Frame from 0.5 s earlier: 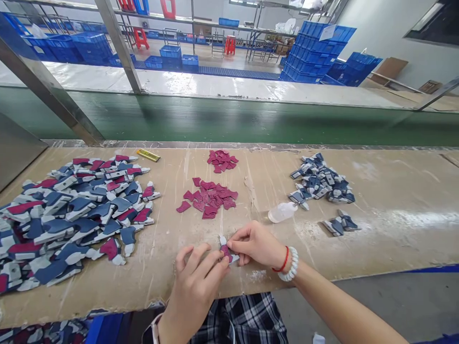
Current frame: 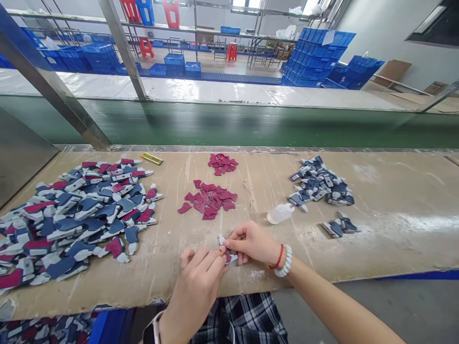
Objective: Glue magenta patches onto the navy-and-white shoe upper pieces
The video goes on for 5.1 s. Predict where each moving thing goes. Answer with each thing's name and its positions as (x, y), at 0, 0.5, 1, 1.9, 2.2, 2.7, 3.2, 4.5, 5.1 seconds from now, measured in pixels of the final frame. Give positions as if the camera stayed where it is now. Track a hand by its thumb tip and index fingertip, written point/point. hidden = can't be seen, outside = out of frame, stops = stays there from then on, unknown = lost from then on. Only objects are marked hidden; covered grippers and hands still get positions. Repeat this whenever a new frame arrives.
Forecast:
navy-and-white shoe piece with magenta patch: (227, 251) (225, 253) (225, 251) (222, 250) (222, 257) (233, 269) (236, 272) (241, 276) (240, 279)
left hand: (225, 263)/(227, 266) (221, 272)/(229, 265) (222, 269)/(230, 270) (219, 268)/(229, 263) (212, 269)/(218, 267) (238, 279)/(237, 266) (233, 279)/(240, 272) (237, 270)/(237, 296) (248, 285)/(241, 308)
right hand: (217, 245)/(228, 252) (215, 251)/(228, 253) (215, 249)/(231, 251) (221, 257)/(225, 257) (231, 265)/(224, 264) (245, 278)/(238, 281) (236, 294)/(238, 286) (247, 263)/(249, 281) (244, 262)/(254, 287)

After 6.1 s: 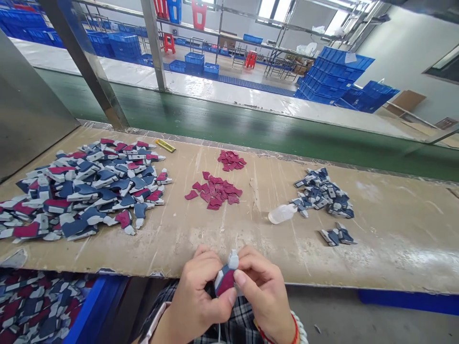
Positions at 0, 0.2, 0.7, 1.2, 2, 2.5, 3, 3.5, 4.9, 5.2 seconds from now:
navy-and-white shoe piece with magenta patch: (227, 276) (224, 272) (229, 266) (225, 262) (223, 272) (139, 243) hidden hidden (150, 208) (150, 208)
navy-and-white shoe piece: (299, 205) (299, 205) (299, 205) (299, 205) (299, 205) (299, 205) (299, 205) (299, 205) (257, 210) (220, 243)
clear plastic glue bottle: (282, 213) (282, 213) (282, 213) (282, 213) (282, 213) (282, 213) (282, 213) (282, 213) (331, 266) (302, 252)
left hand: (237, 283)/(218, 295) (235, 281)/(222, 295) (225, 259)/(232, 292) (224, 272)/(225, 291) (227, 283)/(224, 300) (153, 242)/(138, 262) (153, 221)/(156, 201) (165, 203)/(166, 188) (266, 209)/(259, 203) (222, 247)/(220, 220)
right hand: (234, 271)/(231, 282) (232, 264)/(232, 282) (228, 245)/(232, 268) (223, 244)/(231, 264) (222, 255)/(232, 273) (198, 266)/(197, 281) unknown

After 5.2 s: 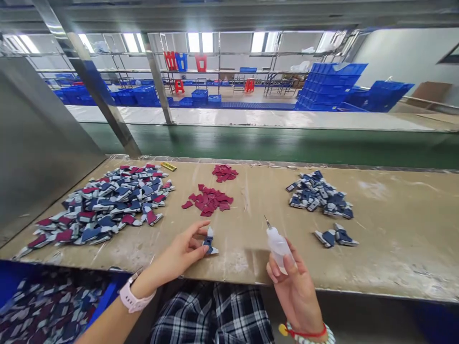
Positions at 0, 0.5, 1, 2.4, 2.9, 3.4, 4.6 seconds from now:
clear plastic glue bottle: (279, 248) (267, 236) (252, 238) (237, 251) (234, 254) stops
left hand: (210, 248)/(211, 225) (209, 261)/(214, 233) (213, 262)/(216, 239) stops
right hand: (288, 253)/(281, 239) (266, 236)/(268, 227) (247, 230)/(249, 231) (225, 248)/(236, 244) (224, 252)/(233, 247) stops

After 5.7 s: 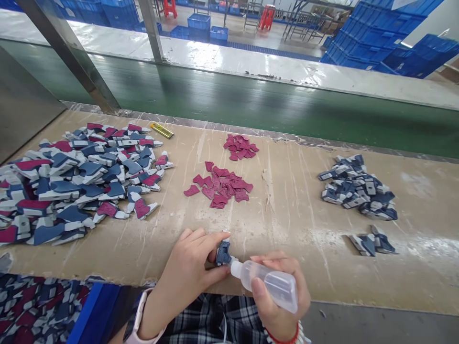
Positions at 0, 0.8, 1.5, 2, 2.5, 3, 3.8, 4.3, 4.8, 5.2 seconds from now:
clear plastic glue bottle: (268, 284) (273, 276) (272, 272) (276, 272) (283, 274) (281, 277) (281, 275) (277, 279) (276, 277) (273, 274)
right hand: (252, 272)/(265, 269) (261, 264)/(270, 265) (261, 264)/(269, 260) (262, 262)/(273, 259) (268, 261)/(277, 260) (267, 264)/(277, 263) (268, 265)/(279, 262) (261, 268)/(276, 267) (260, 267)/(276, 262) (256, 263)/(272, 260)

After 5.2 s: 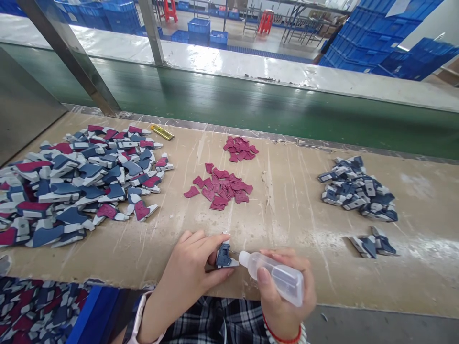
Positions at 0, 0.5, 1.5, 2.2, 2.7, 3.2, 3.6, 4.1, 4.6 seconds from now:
clear plastic glue bottle: (274, 276) (275, 278) (272, 276) (297, 275) (304, 239) (310, 230) (314, 235) stops
magenta patch: (191, 192) (191, 192) (191, 192) (191, 192) (188, 197) (183, 217) (183, 218) (218, 257) (231, 256)
left hand: (229, 266)/(230, 240) (228, 265)/(229, 240) (228, 266)/(229, 240) (225, 264)/(227, 239) (197, 194)/(188, 190) (187, 220)/(194, 211) (187, 221)/(187, 211) (213, 257)/(218, 244) (224, 263)/(234, 244)
right hand: (257, 266)/(272, 263) (257, 267)/(274, 264) (253, 268)/(270, 262) (319, 279)/(298, 256) (293, 242)/(301, 215) (293, 230)/(301, 209) (289, 282)/(285, 270) (236, 264)/(234, 254) (236, 261)/(235, 257)

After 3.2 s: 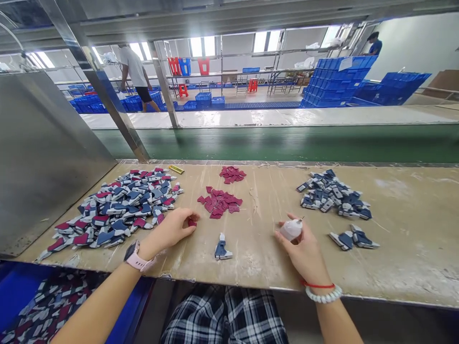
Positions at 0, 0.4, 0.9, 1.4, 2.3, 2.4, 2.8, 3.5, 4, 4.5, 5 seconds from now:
magenta patch: (191, 221) (192, 222) (213, 241) (223, 242) (225, 239) (225, 238) (224, 243) (221, 242) (218, 242) stops
left hand: (195, 226)/(200, 220) (196, 228)/(196, 221) (213, 249)/(217, 240) (222, 255)/(229, 241) (220, 251)/(230, 250) (221, 251)/(231, 250) (221, 255)/(229, 253) (216, 257)/(224, 257) stops
right hand: (276, 229)/(285, 214) (268, 263)/(266, 256) (231, 256)/(230, 249) (232, 256)/(230, 252) (232, 252)/(228, 256) (230, 254)/(229, 255) (231, 257)/(225, 255) (230, 249)/(226, 252) (221, 247)/(227, 257) (221, 249)/(227, 258) (220, 237)/(229, 252)

